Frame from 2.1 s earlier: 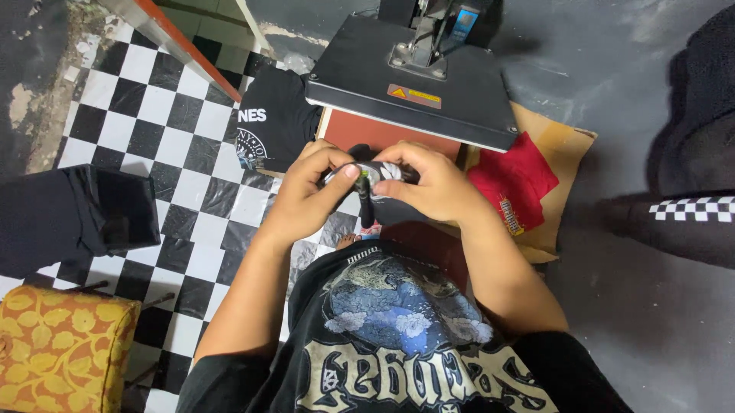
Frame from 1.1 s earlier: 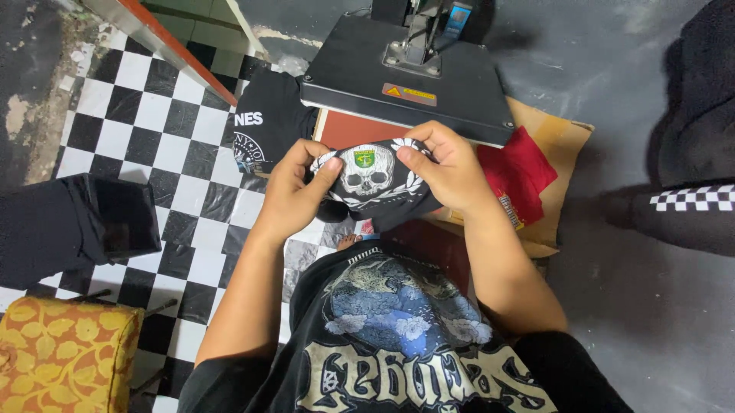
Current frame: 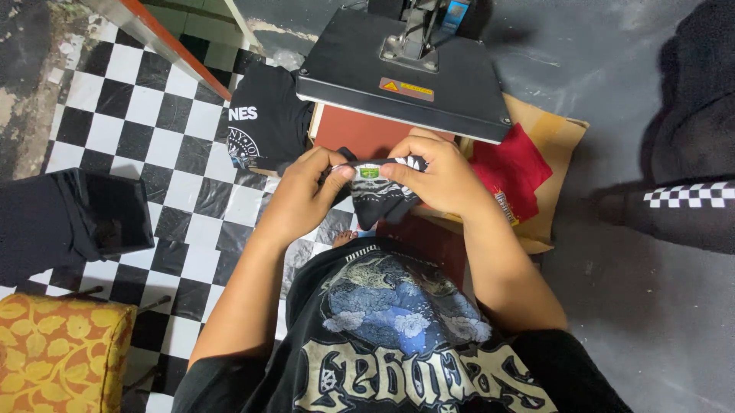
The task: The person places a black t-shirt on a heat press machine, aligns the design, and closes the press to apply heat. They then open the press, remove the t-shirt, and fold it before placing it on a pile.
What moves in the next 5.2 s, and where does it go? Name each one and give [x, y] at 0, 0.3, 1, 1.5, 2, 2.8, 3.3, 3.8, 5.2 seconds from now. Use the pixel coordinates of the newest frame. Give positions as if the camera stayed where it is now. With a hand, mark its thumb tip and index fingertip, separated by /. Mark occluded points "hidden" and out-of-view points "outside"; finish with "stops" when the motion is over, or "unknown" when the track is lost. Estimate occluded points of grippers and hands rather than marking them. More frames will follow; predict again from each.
black t-shirt with skull and laurel print: [373, 190] [372, 188] [376, 194] [366, 191] [361, 189] [371, 186] [365, 190] [364, 186] [358, 183]
left hand: [353, 173]/[348, 173] [358, 186]/[347, 175] [364, 191]/[364, 179] [353, 168]/[359, 157] [354, 167]/[353, 150] [354, 163]/[351, 158] [340, 155]/[343, 160] [356, 169]/[345, 161] [351, 186]/[333, 162]
right hand: [383, 173]/[387, 169] [387, 172]/[385, 166] [386, 172]/[385, 154] [385, 163]/[392, 153] [375, 172]/[379, 166] [382, 161]/[380, 156] [379, 161]/[382, 160] [370, 165]/[374, 166] [359, 164]/[358, 154]

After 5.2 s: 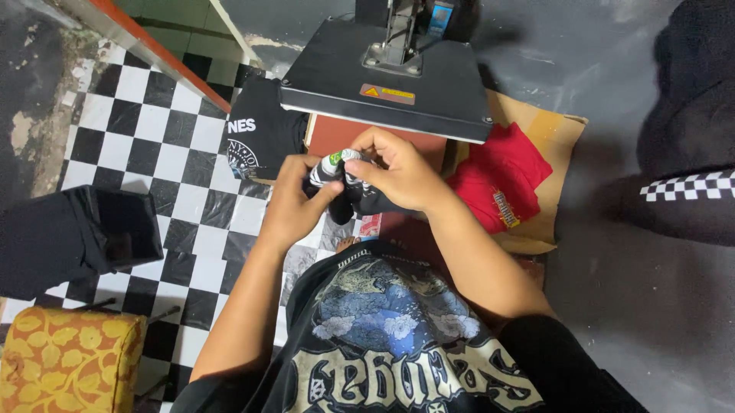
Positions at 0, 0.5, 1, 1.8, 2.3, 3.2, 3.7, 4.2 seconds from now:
black t-shirt with skull and laurel print: [348, 186] [352, 192] [354, 194] [352, 198] [356, 192] [345, 191] [353, 194] [343, 215]
left hand: [342, 189]/[324, 166] [334, 187]/[328, 173] [338, 187]/[337, 178] [338, 174]/[338, 175] [340, 178]/[342, 181] [333, 198]/[333, 178] [346, 210]/[342, 156] [344, 210]/[330, 184]
right hand: [347, 167]/[346, 158] [373, 168]/[370, 149] [359, 187]/[363, 185] [366, 174]/[366, 176] [359, 193]/[361, 177] [365, 189]/[358, 167] [361, 194]/[351, 176] [387, 198]/[389, 184]

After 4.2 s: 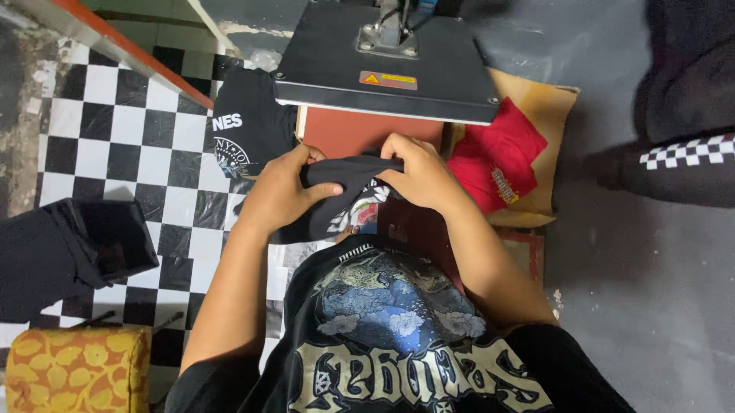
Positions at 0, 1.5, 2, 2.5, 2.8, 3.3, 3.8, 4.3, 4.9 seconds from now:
black t-shirt with skull and laurel print: [339, 197] [356, 204] [373, 166] [391, 138] [391, 128] [390, 133] [392, 129] [392, 159] [395, 149]
left hand: [340, 193]/[322, 167] [279, 221]/[273, 203] [304, 136]/[285, 108] [345, 161]/[331, 158] [345, 151]/[335, 145] [345, 159]/[335, 153] [347, 153]/[337, 148] [348, 177]/[338, 172] [347, 169]/[337, 162]
right hand: [382, 177]/[383, 162] [438, 211]/[438, 199] [446, 140]/[446, 116] [419, 163]/[418, 151] [423, 155]/[418, 141] [423, 160]/[419, 144] [423, 157]/[420, 139] [427, 175]/[418, 158] [427, 174]/[422, 154]

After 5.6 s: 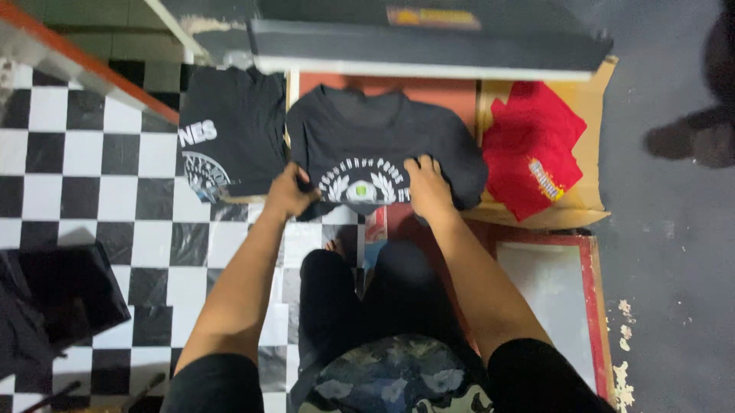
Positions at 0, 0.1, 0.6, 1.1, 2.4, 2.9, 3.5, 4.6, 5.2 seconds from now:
black t-shirt with skull and laurel print: [370, 155] [368, 159] [376, 190] [375, 164] [381, 195] [389, 180] [386, 144] [382, 156] [378, 155]
left hand: [318, 193]/[306, 183] [320, 198]/[308, 187] [331, 212]/[318, 201] [309, 194]/[287, 192] [281, 195]/[273, 186] [260, 123]/[256, 87] [312, 178]/[283, 175] [291, 190]/[273, 192] [303, 197]/[279, 199]
right hand: [413, 192]/[408, 167] [413, 196]/[407, 171] [417, 209]/[414, 185] [415, 202]/[417, 184] [488, 205]/[493, 205] [515, 147]/[532, 111] [456, 184]/[467, 174] [454, 200]/[470, 196] [455, 200]/[468, 200]

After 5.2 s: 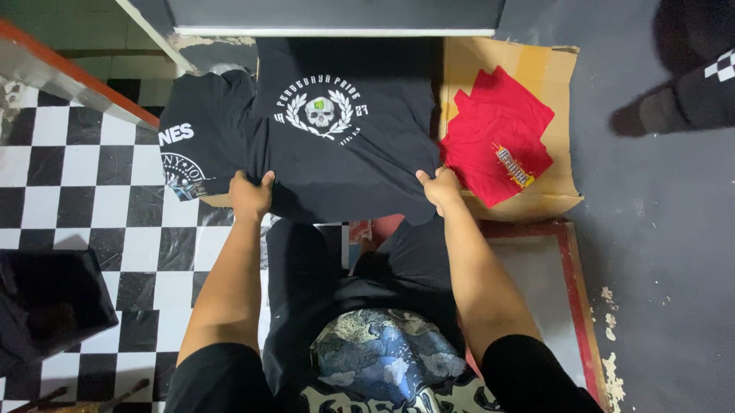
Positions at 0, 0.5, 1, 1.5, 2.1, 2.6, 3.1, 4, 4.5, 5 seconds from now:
black t-shirt with skull and laurel print: [342, 132] [344, 145] [346, 148] [342, 155] [350, 176] [340, 179] [355, 127] stops
left hand: [271, 173]/[249, 178] [265, 202]/[250, 205] [265, 196]/[258, 202] [261, 192]/[258, 198] [277, 200]/[273, 201] [215, 155]/[212, 146] [286, 144]/[245, 126] [261, 165]/[258, 176] [267, 186]/[260, 197] [246, 203]/[239, 208]
right hand: [421, 174]/[435, 176] [424, 203]/[441, 198] [430, 194]/[437, 190] [419, 186]/[428, 182] [424, 187]/[435, 182] [451, 145]/[456, 144] [420, 159]/[441, 142] [434, 177]/[443, 180] [442, 185]/[453, 182] [435, 187]/[449, 162]

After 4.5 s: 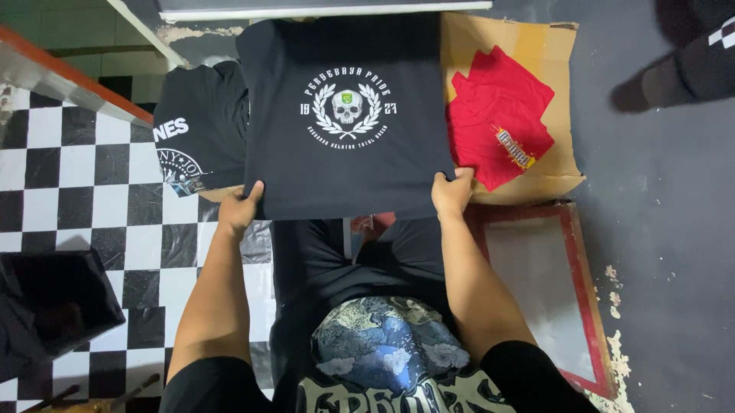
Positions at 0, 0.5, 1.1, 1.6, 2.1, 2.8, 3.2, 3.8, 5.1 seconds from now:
black t-shirt with skull and laurel print: [347, 120] [349, 119] [346, 119] [342, 110] [348, 85] [351, 90] [349, 97] [347, 94] [329, 42]
left hand: [266, 184]/[259, 196] [246, 203]/[238, 207] [294, 207]/[266, 162] [280, 193]/[256, 159] [291, 159]/[268, 131] [290, 162]/[270, 136] [284, 160]/[272, 138] [292, 161]/[278, 126] [331, 131]/[325, 113]
right hand: [442, 176]/[453, 173] [435, 178]/[448, 152] [387, 192]/[410, 153] [399, 195]/[413, 159] [409, 157]/[420, 125] [411, 154]/[420, 122] [371, 153]/[391, 109] [365, 146]/[382, 112] [393, 68]/[394, 61]

